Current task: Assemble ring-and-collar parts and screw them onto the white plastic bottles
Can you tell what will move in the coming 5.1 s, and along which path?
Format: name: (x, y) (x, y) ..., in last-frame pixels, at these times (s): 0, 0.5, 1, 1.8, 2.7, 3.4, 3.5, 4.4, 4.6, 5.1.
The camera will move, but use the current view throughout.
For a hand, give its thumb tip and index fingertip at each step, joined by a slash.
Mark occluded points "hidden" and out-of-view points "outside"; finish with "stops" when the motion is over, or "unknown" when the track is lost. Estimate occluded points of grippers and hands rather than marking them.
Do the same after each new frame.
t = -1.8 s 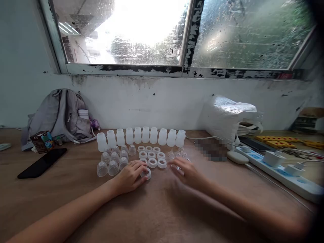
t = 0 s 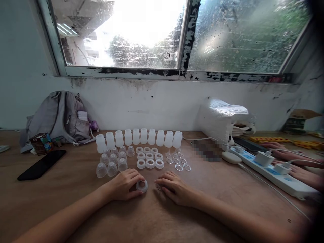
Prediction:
white screw collar ring: (142, 186) (143, 184) (145, 177) (142, 184) (148, 183) (157, 175) (157, 174) (155, 172) (154, 173) (153, 175)
clear silicone nipple: (159, 186) (159, 187) (152, 184) (143, 180) (148, 177) (154, 174) (154, 174) (152, 171) (152, 172) (151, 174)
left hand: (142, 194)/(145, 184) (141, 192)/(143, 185) (145, 184)/(146, 173) (146, 189)/(147, 177) (145, 173)/(146, 175) (149, 198)/(156, 170) (149, 197)/(155, 170) (151, 177)/(153, 166) (152, 175)/(153, 166) (152, 178)/(153, 171)
right hand: (164, 189)/(154, 184) (162, 190)/(160, 184) (147, 182)/(144, 180) (153, 176)/(148, 176) (151, 186)/(151, 181) (157, 174)/(159, 171) (157, 174)/(159, 171) (154, 171)/(158, 171) (153, 171)/(154, 169) (152, 174)/(150, 174)

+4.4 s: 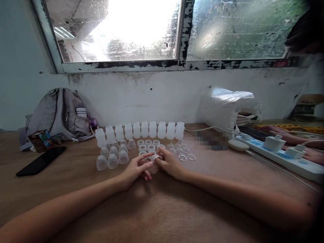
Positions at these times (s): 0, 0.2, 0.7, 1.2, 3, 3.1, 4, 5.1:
white screw collar ring: (156, 159) (155, 160) (155, 162) (155, 163) (147, 157) (147, 157) (156, 147) (158, 156)
clear silicone nipple: (154, 159) (153, 159) (153, 161) (154, 163) (152, 157) (152, 157) (160, 148) (162, 156)
white plastic bottle: (100, 138) (100, 138) (100, 138) (100, 138) (101, 138) (104, 140) (142, 163) (148, 159)
left hand: (153, 163)/(155, 153) (153, 162)/(154, 154) (154, 164)/(155, 158) (155, 167)/(152, 162) (103, 130)/(99, 126) unknown
right hand: (156, 159)/(160, 158) (155, 159)/(155, 156) (154, 162)/(152, 162) (154, 163)/(152, 166) (154, 152)/(156, 159) (154, 152)/(156, 159) (162, 146)/(160, 149) (164, 153)/(166, 158)

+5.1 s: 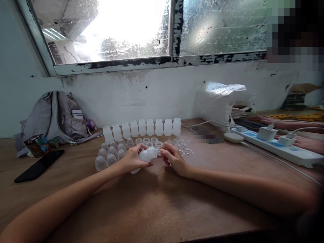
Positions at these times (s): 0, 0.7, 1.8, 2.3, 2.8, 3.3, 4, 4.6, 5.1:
white screw collar ring: (155, 153) (154, 154) (156, 155) (154, 156) (155, 156) (154, 156) (155, 158) (95, 109) (82, 108)
clear silicone nipple: (159, 152) (158, 153) (159, 154) (157, 155) (158, 156) (157, 155) (160, 158) (91, 104) (77, 104)
white plastic bottle: (146, 157) (145, 157) (147, 158) (147, 159) (147, 160) (148, 159) (147, 161) (103, 117) (93, 118)
left hand: (153, 165)/(148, 151) (153, 167)/(149, 152) (154, 168)/(151, 152) (152, 168)/(151, 154) (152, 167)/(152, 153) (151, 163)/(151, 150) (151, 169)/(152, 156) (111, 117)/(104, 112) (91, 111)/(87, 107)
right hand: (161, 149)/(163, 154) (160, 146)/(165, 156) (159, 149)/(164, 158) (157, 151)/(162, 156) (157, 150)/(164, 157) (157, 149)/(161, 156) (153, 163)/(156, 156) (156, 150)/(154, 150) (153, 144)/(153, 145)

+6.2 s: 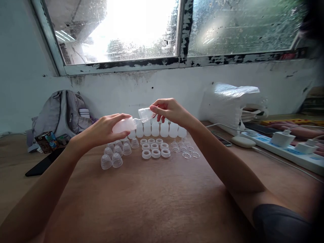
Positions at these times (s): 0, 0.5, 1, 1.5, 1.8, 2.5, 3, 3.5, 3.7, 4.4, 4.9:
white screw collar ring: (133, 124) (138, 125) (143, 131) (148, 134) (140, 125) hidden hidden hidden hidden (102, 128) (102, 128)
white plastic bottle: (122, 127) (125, 129) (128, 136) (135, 138) (132, 128) (98, 139) (103, 139) stops
clear dome cap: (145, 115) (143, 123) (148, 129) (144, 124) (143, 122) (98, 126) (99, 126) stops
white screw collar ring: (146, 155) (146, 155) (146, 155) (146, 155) (146, 155) (146, 155) (146, 155) (146, 155) (146, 155) (149, 164) (150, 165)
clear silicone nipple: (186, 154) (186, 154) (186, 154) (186, 154) (186, 154) (186, 154) (186, 154) (186, 154) (186, 154) (182, 149) (158, 166)
left hand: (130, 132)/(133, 119) (131, 135)/(133, 120) (137, 144)/(137, 125) (145, 146)/(145, 127) (140, 132)/(136, 119) (106, 132)/(99, 131) (108, 132)/(102, 129) (108, 123)/(101, 114) (127, 124)/(123, 117) (150, 168)/(149, 165) (151, 171)/(150, 161)
right hand: (150, 109)/(150, 113) (145, 118)/(148, 122) (146, 120)/(145, 129) (151, 125)/(148, 135) (140, 113)/(141, 121) (158, 118)/(162, 120) (157, 126)/(160, 128) (156, 134)/(159, 134) (164, 145)/(163, 144) (181, 150)/(182, 152) (160, 163)/(157, 163)

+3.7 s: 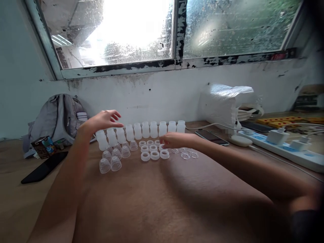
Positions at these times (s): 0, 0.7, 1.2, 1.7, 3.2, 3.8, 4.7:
white screw collar ring: (145, 157) (148, 167) (149, 167) (151, 176) (158, 166) stops
clear silicone nipple: (185, 155) (181, 150) (157, 169) (153, 172) (156, 165) stops
left hand: (124, 127)/(120, 120) (149, 171)/(148, 167) (150, 174)/(149, 164) (153, 185)/(153, 171) (155, 180)/(156, 158) (155, 178)/(157, 158) (155, 172)/(158, 159)
right hand: (163, 146)/(162, 145) (179, 151)/(180, 153) (159, 165)/(156, 165) (158, 173)/(151, 166) (157, 164)/(158, 161) (157, 165)/(154, 160) (159, 164)/(153, 158)

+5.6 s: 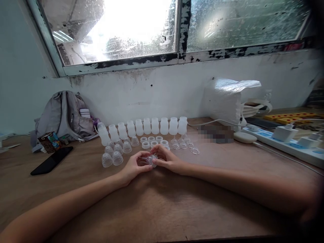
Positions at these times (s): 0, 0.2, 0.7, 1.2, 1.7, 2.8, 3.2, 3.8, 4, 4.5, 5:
white screw collar ring: (153, 160) (155, 160) (155, 165) (156, 163) (157, 156) (163, 143) (167, 140) (165, 139) (166, 138) (161, 137) (161, 140)
clear silicone nipple: (149, 160) (150, 160) (151, 163) (150, 160) (157, 154) hidden hidden (168, 137) (169, 136) (161, 134) (163, 136)
white plastic bottle: (113, 134) (113, 134) (113, 134) (114, 134) (116, 127) (150, 147) (161, 149) (160, 149) (158, 146) stops
left hand: (154, 167)/(151, 155) (154, 165)/(151, 159) (151, 163)/(153, 162) (118, 127)/(113, 127) (116, 119)/(112, 120) (153, 151)/(156, 138) (166, 158)/(164, 148) (168, 154)/(162, 147) (165, 146)/(161, 146) (168, 150)/(162, 138) (168, 150)/(164, 140)
right hand: (153, 161)/(152, 153) (152, 164)/(151, 157) (152, 171)/(151, 159) (152, 169)/(149, 161) (156, 159)/(155, 152) (165, 140)/(166, 140) (166, 140)/(167, 139) (168, 141)/(169, 137) (170, 137)/(170, 134) (163, 140)/(159, 135) (166, 137)/(162, 135)

